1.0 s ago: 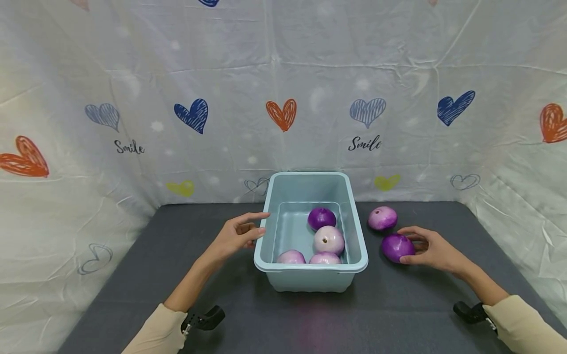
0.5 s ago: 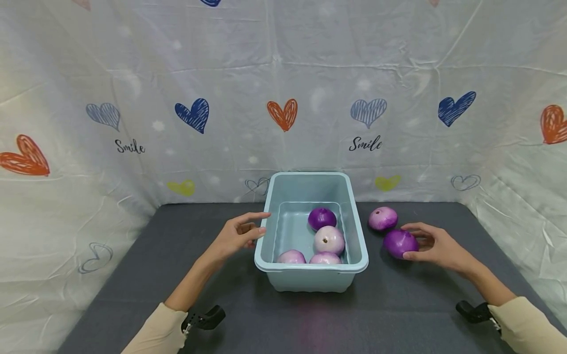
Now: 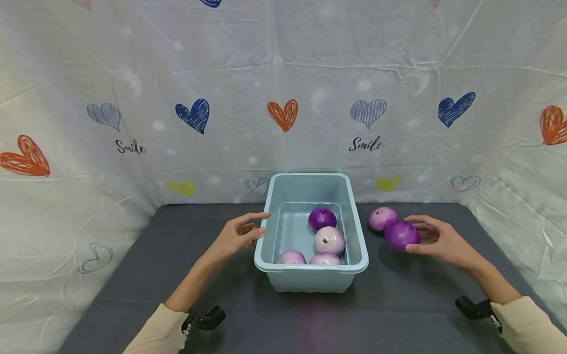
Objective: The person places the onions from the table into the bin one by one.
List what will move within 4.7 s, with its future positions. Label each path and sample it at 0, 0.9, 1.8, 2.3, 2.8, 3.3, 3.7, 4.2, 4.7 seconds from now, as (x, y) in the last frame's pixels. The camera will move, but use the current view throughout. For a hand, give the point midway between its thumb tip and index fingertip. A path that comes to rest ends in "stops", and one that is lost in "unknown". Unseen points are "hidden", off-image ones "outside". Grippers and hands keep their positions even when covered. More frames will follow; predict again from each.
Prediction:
large purple onion: (402, 235) (392, 209) (365, 194) (350, 195) (347, 198) (288, 252) stops
right hand: (385, 232) (376, 205) (352, 191) (338, 194) (335, 196) (348, 196) (367, 202) (371, 209) (365, 214)

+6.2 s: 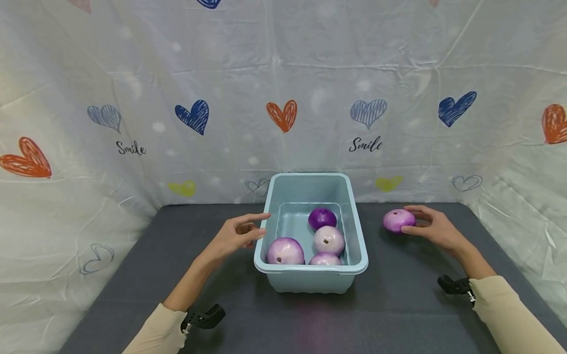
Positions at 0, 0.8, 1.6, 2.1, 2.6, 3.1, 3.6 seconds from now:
light purple onion: (399, 221) (400, 220) (387, 207) (377, 199) (362, 194) (344, 193) (331, 223)
right hand: (382, 217) (384, 216) (371, 204) (363, 195) (349, 192) (331, 189) (333, 189)

